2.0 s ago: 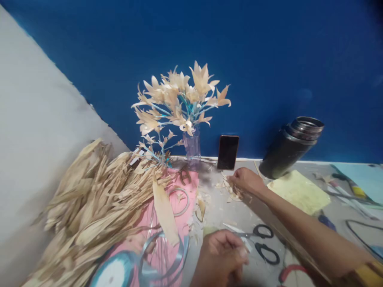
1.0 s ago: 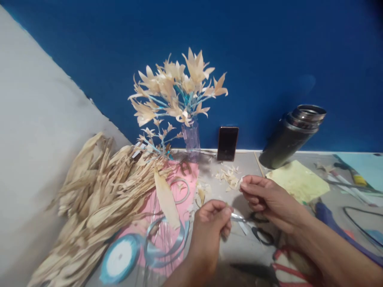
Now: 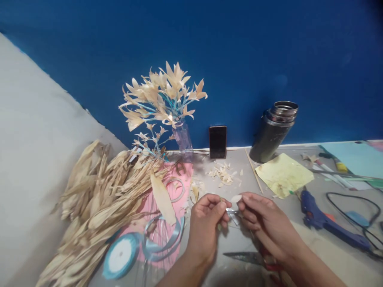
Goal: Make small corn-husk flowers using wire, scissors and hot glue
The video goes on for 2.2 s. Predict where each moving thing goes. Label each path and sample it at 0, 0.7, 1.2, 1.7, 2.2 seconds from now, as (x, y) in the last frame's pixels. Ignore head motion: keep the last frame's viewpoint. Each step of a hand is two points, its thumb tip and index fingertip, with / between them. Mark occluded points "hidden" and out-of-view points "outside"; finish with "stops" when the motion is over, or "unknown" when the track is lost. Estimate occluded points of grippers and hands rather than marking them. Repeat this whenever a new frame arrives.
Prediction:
small corn-husk petal: (236, 199) (232, 205) (232, 205) (228, 216) (231, 214)
left hand: (228, 200)/(223, 204) (229, 206)/(224, 211) (227, 206)/(222, 211) (228, 211)/(223, 214) (231, 210)/(223, 213)
right hand: (241, 195)/(241, 207) (232, 206)/(231, 210) (229, 209)/(233, 215) (228, 218)/(227, 205) (232, 221)/(226, 206)

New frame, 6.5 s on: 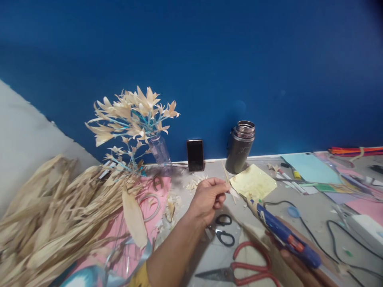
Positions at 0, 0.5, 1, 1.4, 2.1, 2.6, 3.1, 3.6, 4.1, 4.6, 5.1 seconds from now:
blue hot glue gun: hidden (271, 235) (270, 212) (263, 211) (294, 231) stops
small corn-husk petal: (231, 189) (232, 191) (235, 186) (242, 196) (238, 196) (242, 207) (239, 201) (239, 203) (238, 205) (240, 208) (244, 209)
left hand: (234, 188)/(224, 187) (234, 189)/(224, 187) (238, 186)/(226, 187) (243, 195)/(242, 198) (239, 197)/(238, 198) (243, 212)/(231, 198) (241, 212)/(237, 205) (241, 213)/(238, 213) (238, 215)/(234, 217) (242, 216)/(237, 218) (244, 215)/(242, 221)

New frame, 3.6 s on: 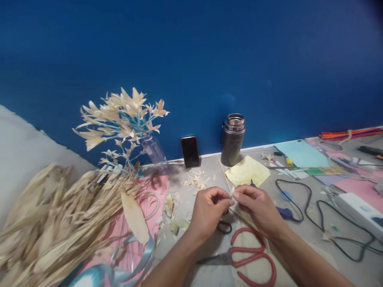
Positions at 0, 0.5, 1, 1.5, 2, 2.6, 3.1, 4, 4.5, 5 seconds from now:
small corn-husk petal: (232, 193) (231, 194) (234, 197) (236, 198) (237, 196) (236, 194) (239, 195) (237, 193) (237, 204) (235, 199)
left hand: (234, 201)/(231, 202) (232, 204)/(228, 206) (235, 204)/(231, 206) (237, 203)/(235, 209) (238, 204)/(237, 208) (239, 198)/(235, 204) (241, 199)/(235, 205) (238, 198)/(233, 204) (240, 203)/(237, 208) (233, 199)/(235, 204)
right hand: (232, 193)/(234, 198) (235, 194)/(234, 195) (236, 197)/(238, 204) (240, 196)/(242, 206) (241, 195)/(243, 203) (240, 197)/(240, 203) (241, 195)/(244, 205) (246, 197)/(243, 199) (242, 202)/(236, 205) (252, 197)/(249, 201)

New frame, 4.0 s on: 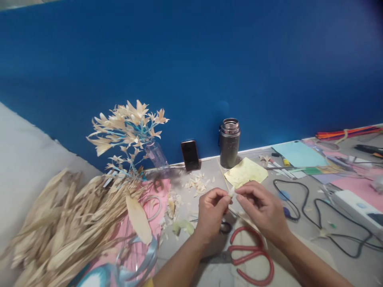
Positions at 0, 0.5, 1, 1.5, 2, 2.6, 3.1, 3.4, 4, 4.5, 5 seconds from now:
small corn-husk petal: (232, 192) (233, 202) (230, 197) (219, 205) (224, 213) (223, 212) (221, 211) (218, 209) (212, 208) (215, 208) (212, 210)
left hand: (233, 196)/(229, 203) (236, 201)/(233, 206) (228, 197)/(230, 202) (219, 210)/(219, 214) (225, 216)/(223, 221) (222, 215)/(219, 220) (221, 217)/(218, 216) (220, 219)/(218, 219) (221, 217)/(215, 215) stops
right hand: (240, 195)/(237, 197) (237, 200)/(232, 204) (246, 195)/(242, 198) (228, 209)/(226, 216) (223, 212)/(228, 222) (222, 211)/(227, 222) (223, 208)/(230, 217) (222, 211)/(225, 217) (217, 215)/(221, 219) stops

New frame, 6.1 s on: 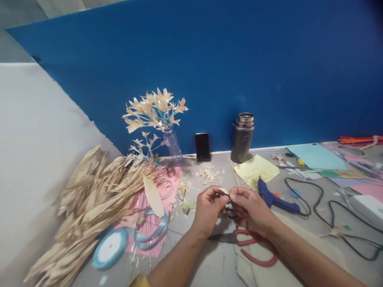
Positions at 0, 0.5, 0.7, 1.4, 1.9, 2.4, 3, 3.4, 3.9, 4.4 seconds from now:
small corn-husk petal: (224, 191) (225, 191) (225, 191) (223, 190) (226, 191) (230, 194) (210, 189) (192, 184) (190, 187) (193, 184)
left hand: (232, 197)/(226, 196) (228, 195)/(227, 200) (227, 196)/(229, 204) (230, 195)/(225, 199) (231, 195)/(227, 202) (234, 199)/(228, 202) (213, 191)/(208, 198) (195, 185)/(193, 192) (191, 186)/(191, 197) (195, 184)/(195, 193)
right hand: (228, 194)/(233, 203) (228, 196)/(233, 204) (227, 196)/(233, 204) (225, 196)/(232, 203) (230, 195)/(231, 200) (231, 196)/(235, 202) (233, 185)/(236, 194) (223, 185)/(223, 190) (210, 176)/(208, 180) (213, 174)/(214, 178)

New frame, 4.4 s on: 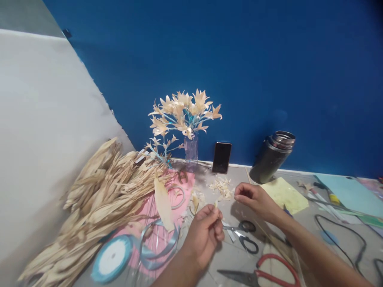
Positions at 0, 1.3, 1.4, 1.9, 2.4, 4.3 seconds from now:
blue hot glue gun: (288, 213) (288, 213) (288, 213) (288, 213) (288, 213) (315, 237)
small corn-husk petal: (216, 205) (236, 211) (240, 215) (252, 220) (264, 214) (275, 191)
small corn-husk petal: (235, 195) (254, 217) (247, 222) (259, 232) (272, 230) (275, 198)
left hand: (221, 208)/(216, 215) (243, 221)/(234, 223) (248, 226)/(238, 227) (262, 231)/(249, 230) (272, 219)/(259, 221) (281, 192)/(271, 194)
right hand: (235, 193)/(235, 197) (255, 219)/(246, 216) (257, 221)/(251, 226) (267, 231)/(269, 245) (284, 234)/(281, 244) (312, 254)/(297, 242)

